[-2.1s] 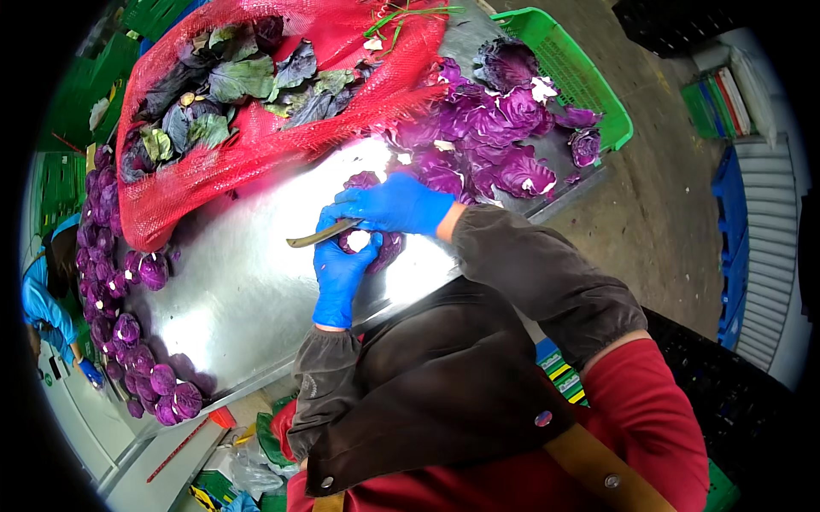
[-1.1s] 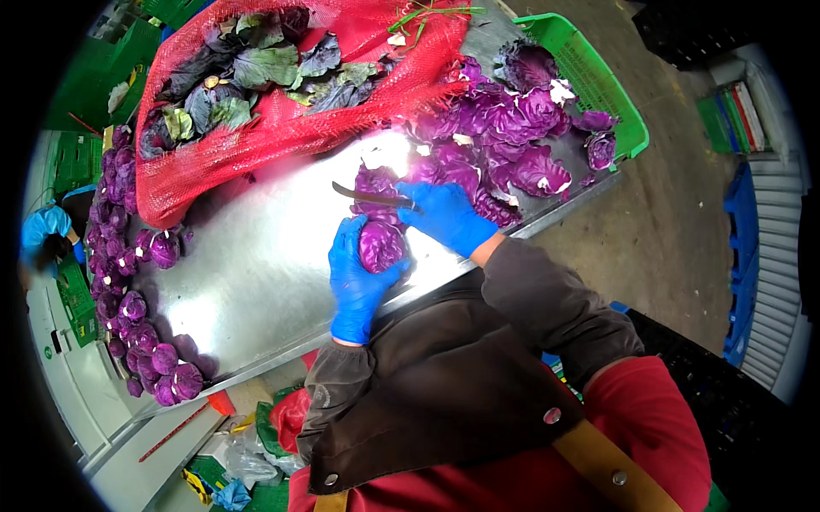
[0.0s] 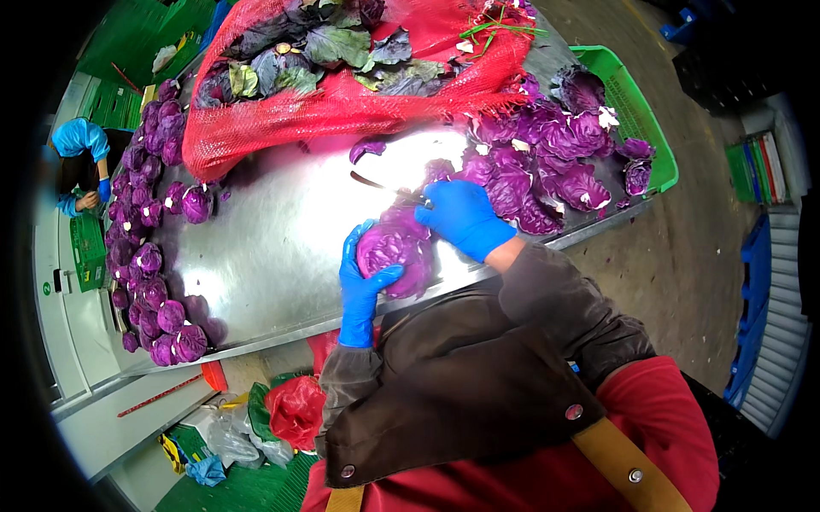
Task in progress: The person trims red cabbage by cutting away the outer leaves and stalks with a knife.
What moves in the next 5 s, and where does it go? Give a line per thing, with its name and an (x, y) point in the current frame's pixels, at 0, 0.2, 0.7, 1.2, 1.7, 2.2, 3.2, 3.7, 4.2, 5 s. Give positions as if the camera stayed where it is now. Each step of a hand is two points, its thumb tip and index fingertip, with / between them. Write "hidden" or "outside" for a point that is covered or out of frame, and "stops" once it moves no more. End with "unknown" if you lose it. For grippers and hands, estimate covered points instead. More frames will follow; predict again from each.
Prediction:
curved knife: (400, 192) (418, 139) (364, 254) (424, 169) (382, 238) (437, 144) (372, 247) (357, 202) (403, 222) (576, 139)
peeled purple cabbage: (387, 253) (376, 264) (379, 289) (401, 297) (401, 305) (405, 311) (342, 290) (323, 278) (295, 264) hidden
left hand: (397, 268)/(365, 225) (383, 266)/(354, 242) (352, 256)/(376, 250) (375, 260)/(406, 262) (365, 260)/(425, 263) (372, 264)/(436, 264) (370, 279)/(361, 267) (362, 260)/(368, 257) (306, 253)/(316, 227) (289, 171)/(326, 151)
right hand: (418, 213)/(428, 207) (437, 168)/(448, 166) (399, 270)/(378, 249) (415, 209)/(411, 203) (409, 270)/(405, 262) (426, 177)/(431, 179) (359, 247)/(358, 236) (349, 238)/(348, 228) (384, 226)/(390, 235) (565, 143)/(554, 148)

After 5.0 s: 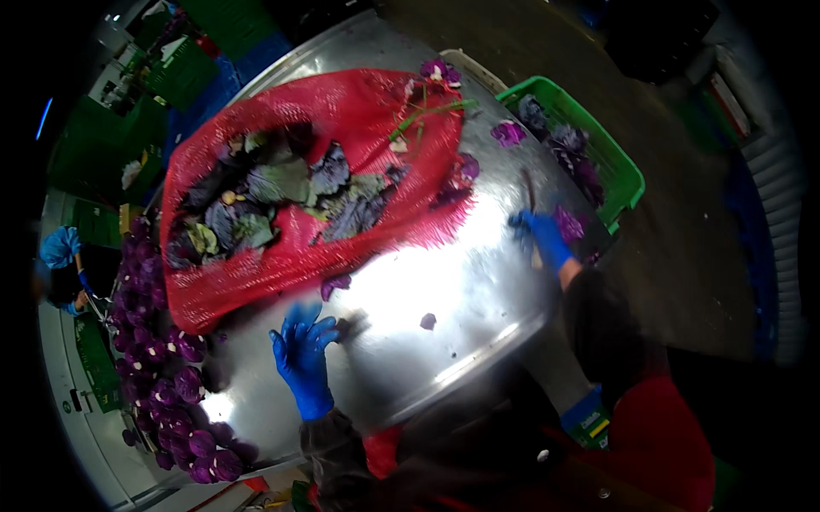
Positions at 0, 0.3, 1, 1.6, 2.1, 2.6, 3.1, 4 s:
curved knife: (532, 205) (508, 232) (518, 237) (513, 241) (522, 230) stops
red mesh sack of cabbages: (305, 192) (305, 192) (316, 192) (313, 198) (309, 197) (307, 202) (311, 211) (311, 213)
left hand: (271, 335)/(297, 305) (254, 235)/(272, 221) (313, 161)/(306, 139) (401, 113)/(395, 117) (239, 261)/(233, 273) (201, 282)/(184, 287) (209, 281)/(186, 290) (230, 260)/(219, 264)
right hand: (522, 214)/(513, 222) (499, 246)/(495, 254) (510, 247)/(504, 256) (507, 249)/(503, 257) (512, 246)/(506, 254) (516, 242)/(510, 250) stops

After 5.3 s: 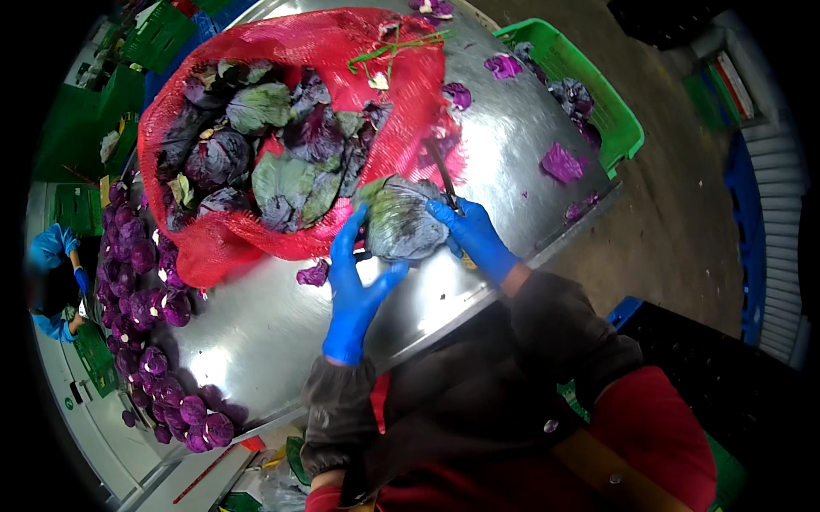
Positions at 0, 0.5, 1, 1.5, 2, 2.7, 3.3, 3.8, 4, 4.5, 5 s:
curved knife: (446, 182) (459, 229) (445, 230) (441, 222) (443, 265) hidden hidden hidden hidden (388, 248) (394, 228)
red cabbage with gray-green outer leaves: (402, 220) (399, 237) (413, 227) (413, 229) (400, 277) (379, 310) (376, 299) (391, 293) (390, 303) (393, 280) (390, 291)
cabbage stalk end with gray leaf: hidden hidden hidden hidden (413, 264) (429, 142) (439, 145) stops
left hand: (404, 264)/(362, 214) (408, 233)/(363, 225) (429, 223)/(372, 211) (433, 220)/(373, 210) (408, 292)/(351, 275) (395, 315)/(343, 299) (394, 307)/(352, 275) (418, 304)/(362, 269) (416, 321)/(357, 281) (421, 290)/(356, 263) (413, 306)/(358, 271)
right hand: (431, 204)/(430, 216) (449, 237)/(455, 221) (453, 250)/(454, 248) (453, 244)/(455, 240) (446, 281)/(428, 242) (446, 143)/(454, 98) (434, 261)/(423, 250) (398, 262)/(398, 246) (412, 232)/(412, 220) (409, 271)/(405, 236) (396, 242)/(411, 239)

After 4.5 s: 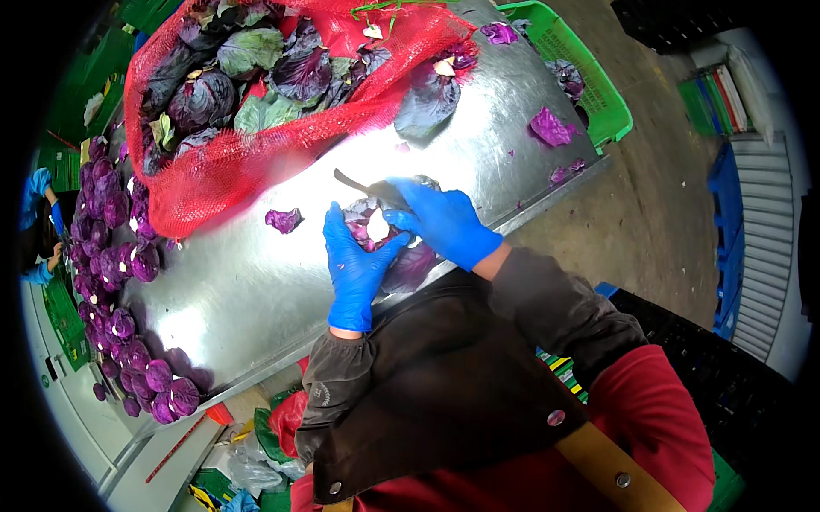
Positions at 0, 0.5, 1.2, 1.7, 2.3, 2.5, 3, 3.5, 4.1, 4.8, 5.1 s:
curved knife: (372, 191) (378, 175) (436, 172) (414, 174) (381, 178) (386, 175) (377, 187) (375, 189) (374, 192) (366, 165) (363, 155)
red cabbage with gray-green outer leaves: (373, 227) (369, 238) (377, 217) (381, 207) (383, 207) (373, 204) (375, 192) (389, 200) (363, 202) (362, 200) (367, 193)
left hand: (402, 239)/(335, 206) (392, 256)/(337, 214) (409, 228)/(342, 194) (406, 219)/(356, 182) (386, 232)/(344, 172) (401, 215)/(336, 180) (405, 204)/(365, 169) (413, 222)/(359, 168) (389, 219)/(323, 183) (393, 212)/(324, 187) (401, 207)/(329, 184)
right hand: (391, 216)/(390, 180) (379, 188)/(394, 189) (428, 180)/(442, 175) (392, 199)/(404, 187) (390, 201)/(393, 157) (391, 201)/(400, 170) (397, 204)/(398, 163) (407, 145)/(418, 156) (385, 212)/(403, 160) (373, 192)/(391, 169) (380, 182)/(390, 163)

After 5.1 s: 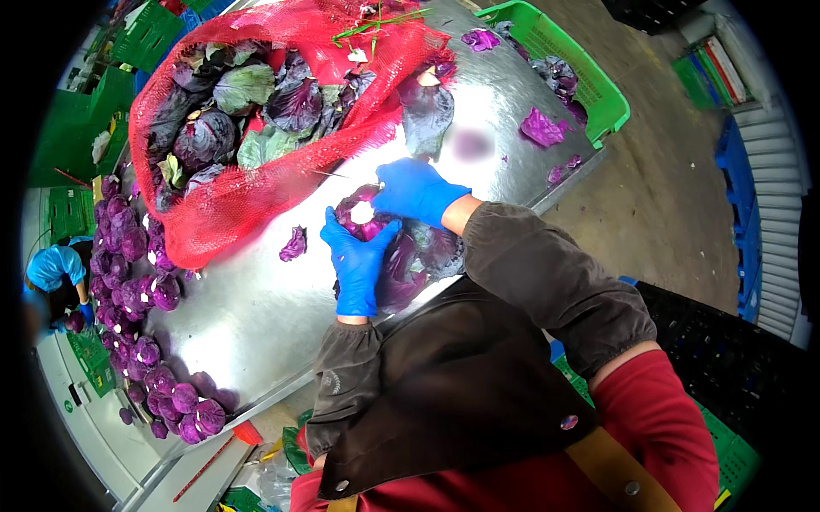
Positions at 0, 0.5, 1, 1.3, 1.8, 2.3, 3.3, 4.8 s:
curved knife: (356, 179) (357, 183) (370, 190) (362, 179) (398, 173) (430, 153) (412, 188) (402, 182)
red cabbage with gray-green outer leaves: (364, 215) (361, 220) (365, 217) (367, 207) (380, 206) (376, 211) (367, 214) (369, 215)
left hand: (398, 224)/(329, 210) (397, 226)/(346, 204) (395, 223)/(333, 204) (393, 223)/(335, 202) (408, 218)/(342, 201) (403, 221)/(336, 202) (397, 223)/(342, 199) (390, 226)/(340, 217)
right hand: (375, 203)/(384, 183) (383, 217)/(374, 184) (390, 209)/(376, 190) (383, 206)/(388, 195) (412, 190)/(417, 180) (441, 184)/(438, 175) (407, 224)/(407, 203) (401, 215)/(393, 186)

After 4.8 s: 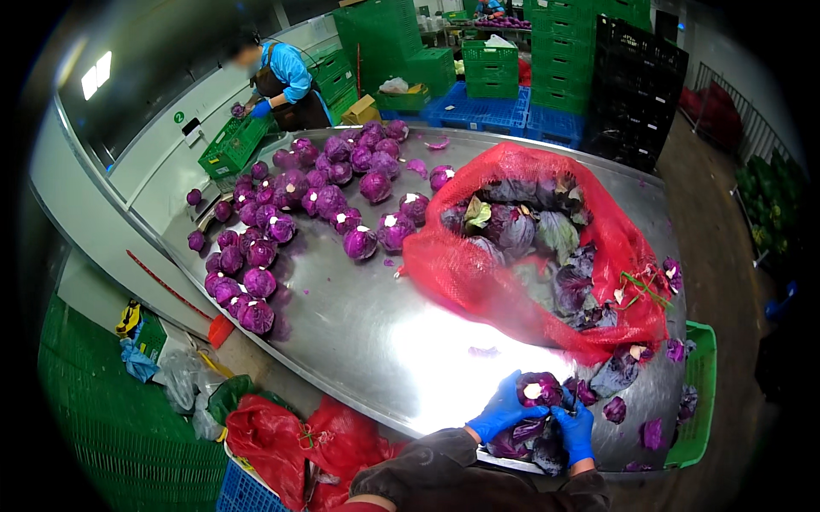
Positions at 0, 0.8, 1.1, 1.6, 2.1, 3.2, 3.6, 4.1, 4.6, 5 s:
curved knife: (573, 394) (582, 404) (574, 399) (559, 390) hidden hidden (559, 400) (543, 391) (527, 381) (534, 384)
red cabbage with gray-green outer leaves: (538, 390) (538, 397) (533, 397) (533, 383) (539, 386) (538, 408) (538, 407) (525, 408) stops
left hand: (543, 410)/(520, 372) (545, 419)/(532, 371) (529, 415)/(526, 364) (541, 408)/(528, 358) (541, 409)/(541, 363) (528, 422)/(528, 369) (537, 429)/(546, 381) (520, 433)/(528, 387) (535, 422)/(542, 375) (526, 426)/(534, 374)
right hand: (552, 410)/(564, 391) (568, 416)/(577, 410) (548, 400)/(557, 380) (548, 410)/(575, 391) (563, 393)/(565, 384) (568, 400)/(562, 402) (552, 406)/(559, 396) (556, 404)/(559, 407) (537, 404)/(543, 393) (530, 411)/(543, 390)

